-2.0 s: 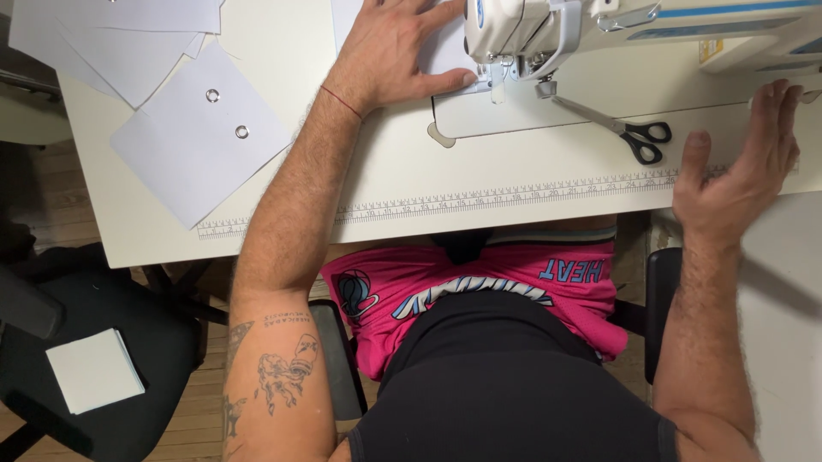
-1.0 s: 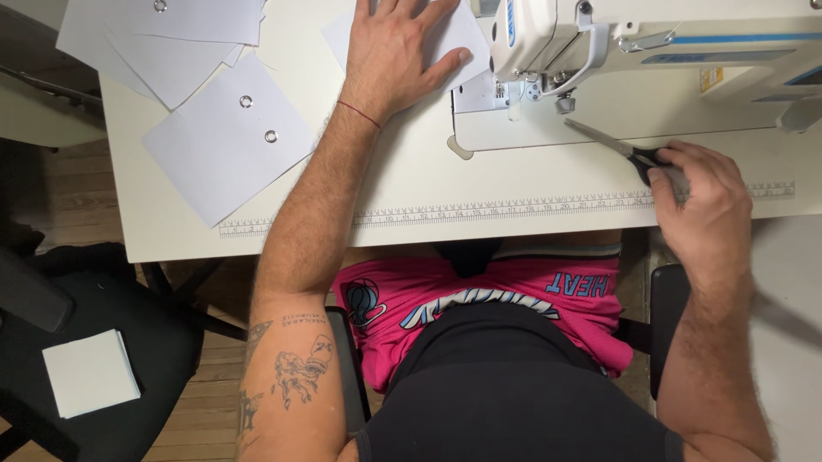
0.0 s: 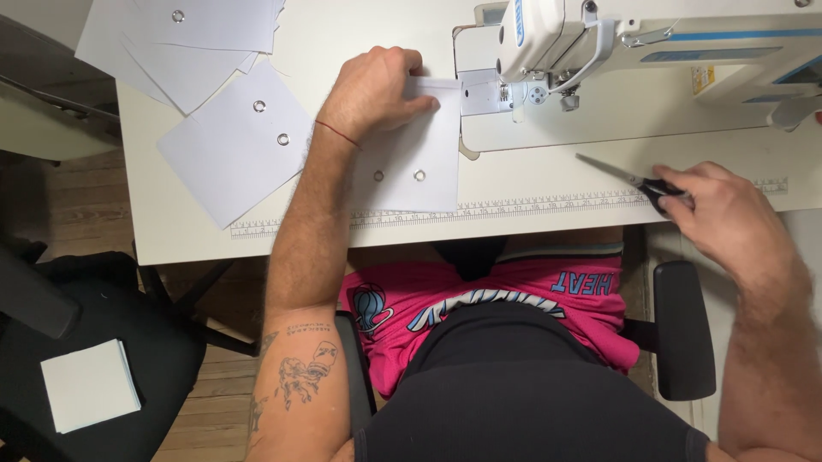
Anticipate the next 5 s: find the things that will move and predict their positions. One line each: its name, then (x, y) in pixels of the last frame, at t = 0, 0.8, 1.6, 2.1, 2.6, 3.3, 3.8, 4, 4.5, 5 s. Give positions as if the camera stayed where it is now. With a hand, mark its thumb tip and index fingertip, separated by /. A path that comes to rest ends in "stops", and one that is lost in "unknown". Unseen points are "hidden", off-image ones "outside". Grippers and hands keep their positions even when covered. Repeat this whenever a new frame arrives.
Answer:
black-handled scissors: (640, 184) (490, 147) (481, 128) (479, 126) (550, 155) (595, 185) (565, 230) (575, 236) (553, 242) (525, 335)
white fabric square with two eyelets: (406, 145) (421, 160) (423, 163) (424, 167) (416, 156) (436, 214) (461, 224) (455, 242) (445, 267) (454, 373)
left hand: (432, 105)/(416, 83) (439, 92)/(418, 115) (444, 97)/(425, 118) (443, 100)/(422, 119) (402, 97)/(417, 81) (351, 196)/(379, 178) (383, 280)/(397, 246) (382, 269)/(389, 262) (413, 300)/(405, 298) (454, 320)/(450, 313)
right hand: (664, 202)/(656, 170) (494, 168)/(481, 178) (479, 151)/(469, 158) (475, 148)/(469, 158) (562, 193)/(574, 163) (598, 222)/(580, 190) (547, 269)/(549, 240) (555, 267)/(559, 240) (545, 285)/(546, 250) (549, 378)/(526, 346)

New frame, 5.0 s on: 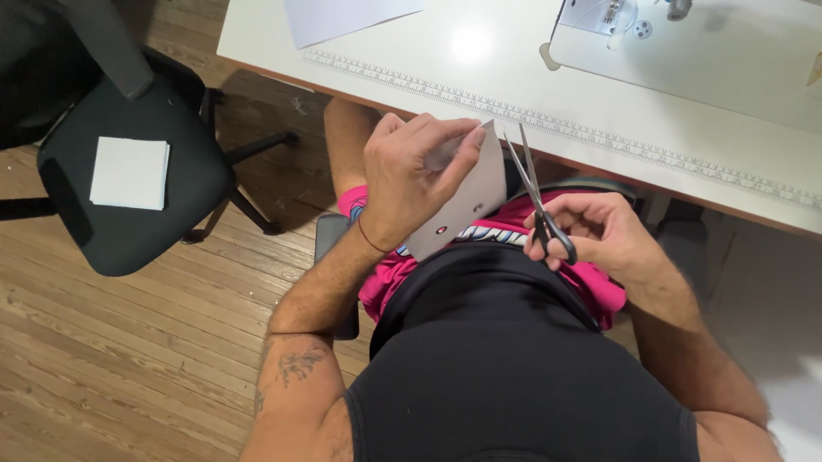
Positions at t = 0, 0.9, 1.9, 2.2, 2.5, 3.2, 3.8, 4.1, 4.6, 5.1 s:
black-handled scissors: (537, 201) (528, 183) (764, 183) (759, 158) (759, 167) stops
white fabric square with two eyelets: (460, 193) (482, 202) hidden hidden hidden hidden hidden hidden hidden hidden
white fabric square with two eyelets: (347, 15) (347, 15) (347, 15) (347, 15) (357, 24) (407, 53) (365, 45) (355, 23) outside (491, 38)
left hand: (482, 138)/(481, 130) (512, 164)/(510, 172) outside outside (445, 102)/(408, 26) (335, 55)/(304, 27) (289, 34)/(281, 31) (288, 15)/outside (417, 50)/(407, 51) (347, 74)/(354, 61)
right hand: (541, 252)/(530, 228) (517, 243)/(514, 209) (776, 213)/(774, 207) (735, 176)/(761, 164) (693, 162)/(709, 149) (414, 153)/(415, 98) (410, 147)/(411, 115) (432, 82)/(442, 32) (523, 17)/(534, 23) (523, 106)/(520, 102)

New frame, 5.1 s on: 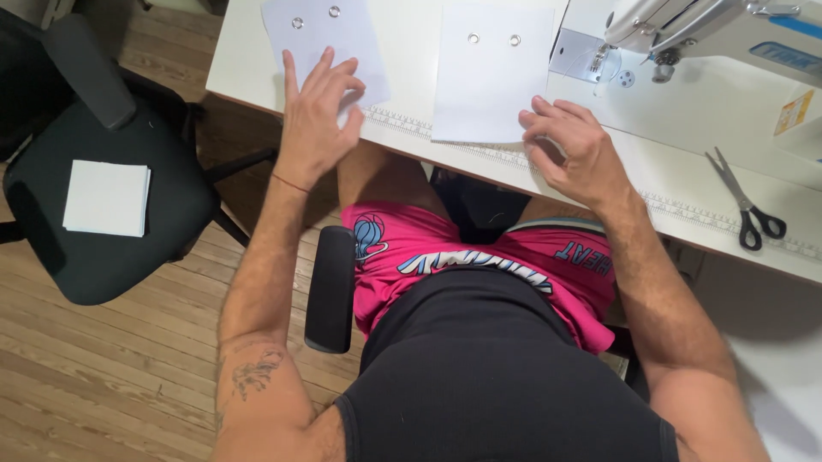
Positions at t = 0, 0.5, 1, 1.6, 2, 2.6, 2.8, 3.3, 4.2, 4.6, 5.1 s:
white fabric square with two eyelets: (492, 71) (491, 79) (485, 92) (483, 104) (483, 102) (483, 98) (483, 95) (465, 94) (479, 113) (492, 118) (498, 114)
left hand: (354, 109)/(361, 96) (463, 133)/(453, 137) (466, 157)/(457, 158) (459, 151)/(452, 161) (460, 153)/(448, 159) (455, 152)/(446, 158) (451, 154)/(441, 154) (467, 179)/(497, 148) (522, 164)/(537, 142) (533, 176)/(546, 147) (536, 184)/(552, 146)
right hand: (529, 145)/(526, 141) (509, 157)/(523, 133) (510, 161)/(521, 154) (513, 149)/(525, 153) (511, 151)/(527, 149) (512, 149)/(552, 108) (511, 149)/(556, 106) (512, 138)/(566, 101) (534, 99)/(553, 99) (558, 118)/(555, 108) (559, 121)/(558, 109)

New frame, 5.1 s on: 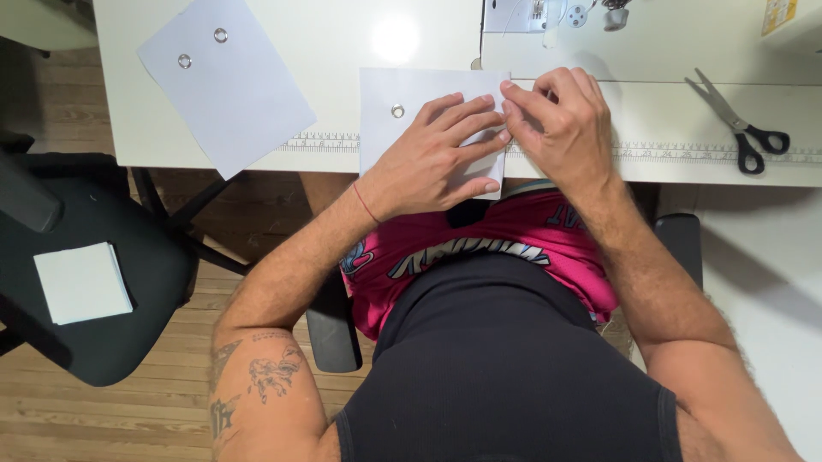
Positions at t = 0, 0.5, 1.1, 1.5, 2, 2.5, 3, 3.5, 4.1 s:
white fabric square with two eyelets: (433, 132) (434, 133) (445, 114) (446, 115) (453, 101) (455, 107) (461, 88) (461, 77) (463, 76)
left hand: (500, 186)/(508, 136) (504, 207)/(510, 138) (516, 165)/(513, 153) (515, 173)/(515, 163) (515, 187)/(523, 147) (515, 196)/(528, 164) (526, 203)/(536, 138) (527, 205)/(537, 131) (529, 204)/(539, 129)
right hand: (510, 98)/(505, 87) (513, 100)/(506, 88) (520, 77)/(518, 71) (522, 79)/(519, 65) (531, 69)/(529, 56) (533, 70)/(530, 52) (543, 50)/(536, 26) (545, 47)/(541, 20) (547, 47)/(543, 19)

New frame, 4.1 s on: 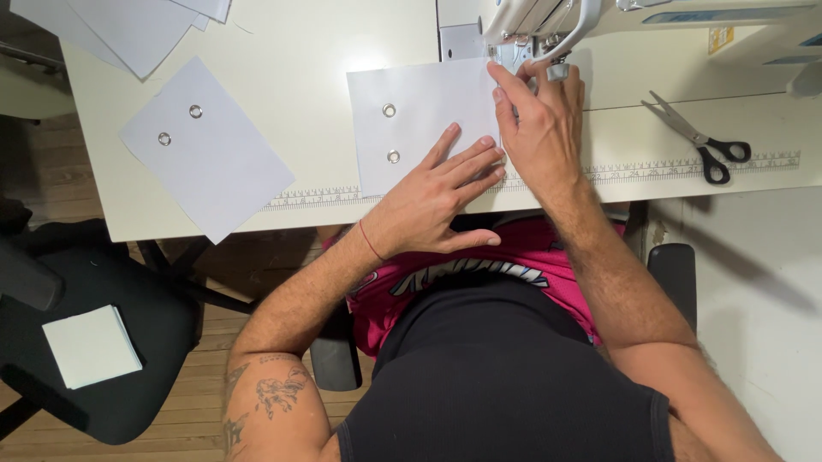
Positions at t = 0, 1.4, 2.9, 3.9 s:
left hand: (501, 243)/(503, 170) (501, 242)/(503, 167) (510, 256)/(506, 188) (484, 180)/(487, 153)
right hand: (502, 89)/(495, 65) (496, 83)/(493, 63) (499, 192)/(503, 175) (496, 177)/(498, 178)

